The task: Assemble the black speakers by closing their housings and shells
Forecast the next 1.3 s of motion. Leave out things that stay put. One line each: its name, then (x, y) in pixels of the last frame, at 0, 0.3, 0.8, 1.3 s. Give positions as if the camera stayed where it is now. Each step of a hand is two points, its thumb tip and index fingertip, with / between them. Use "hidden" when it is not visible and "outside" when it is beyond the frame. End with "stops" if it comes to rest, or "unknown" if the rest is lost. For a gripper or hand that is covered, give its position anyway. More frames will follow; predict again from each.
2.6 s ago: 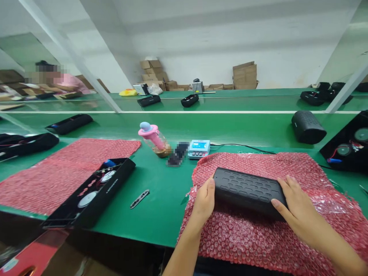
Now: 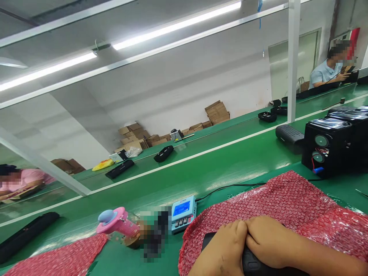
black speaker with patterned shell: (247, 257) (248, 258) (248, 259) (249, 267)
right hand: (245, 232)/(245, 243) (245, 232)/(242, 241) (246, 232)/(242, 242) (246, 241)/(238, 235)

